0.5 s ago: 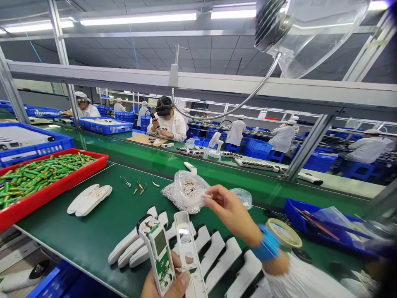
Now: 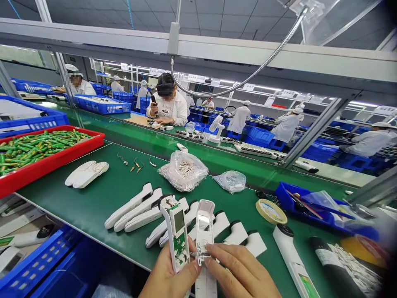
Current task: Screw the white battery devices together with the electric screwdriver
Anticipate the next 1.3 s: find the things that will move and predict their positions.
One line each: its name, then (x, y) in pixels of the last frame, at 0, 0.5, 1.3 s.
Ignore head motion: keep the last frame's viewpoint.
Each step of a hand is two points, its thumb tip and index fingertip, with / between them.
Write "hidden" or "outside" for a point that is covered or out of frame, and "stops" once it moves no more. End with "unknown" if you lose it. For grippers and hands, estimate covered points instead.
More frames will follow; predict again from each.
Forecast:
white device body with display and green circuit board: (177, 236) (181, 240) (181, 244)
white device cover shell with window: (205, 247) (210, 252) (216, 259)
small white plastic button piece: (203, 250) (208, 253) (215, 258)
left hand: (203, 256)/(195, 254) (208, 268)/(201, 260) (212, 263)/(202, 260)

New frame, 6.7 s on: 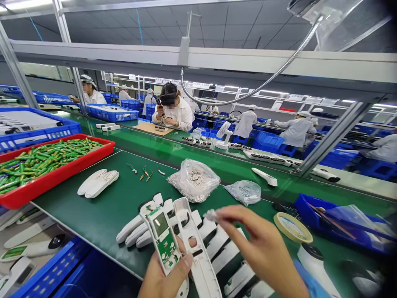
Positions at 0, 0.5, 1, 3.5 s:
white device body with display and green circuit board: (164, 242) (183, 248) (190, 250) hidden
white device cover shell with window: (194, 247) (213, 261) (219, 265) hidden
small white plastic button piece: (212, 215) (215, 265) (220, 267) hidden
left hand: (192, 252)/(186, 248) (212, 270)/(208, 256) (218, 270)/(214, 257) unknown
right hand: (222, 220)/(216, 214) outside/(218, 274) outside/(225, 280) unknown

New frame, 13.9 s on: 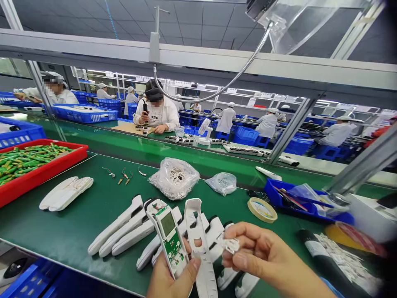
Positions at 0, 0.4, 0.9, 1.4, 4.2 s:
white device body with display and green circuit board: (171, 244) (202, 259) (206, 264) (199, 260) outside
white device cover shell with window: (199, 247) (231, 275) (235, 283) (231, 281) hidden
small white plastic button piece: (230, 245) (233, 280) (234, 282) (232, 282) hidden
left hand: (206, 256)/(195, 252) outside/(225, 281) (243, 296)/(229, 285) (232, 283)/(221, 280) unknown
right hand: (231, 251)/(224, 239) (234, 277)/(228, 274) (235, 277)/(234, 272) (239, 295)/(235, 274) unknown

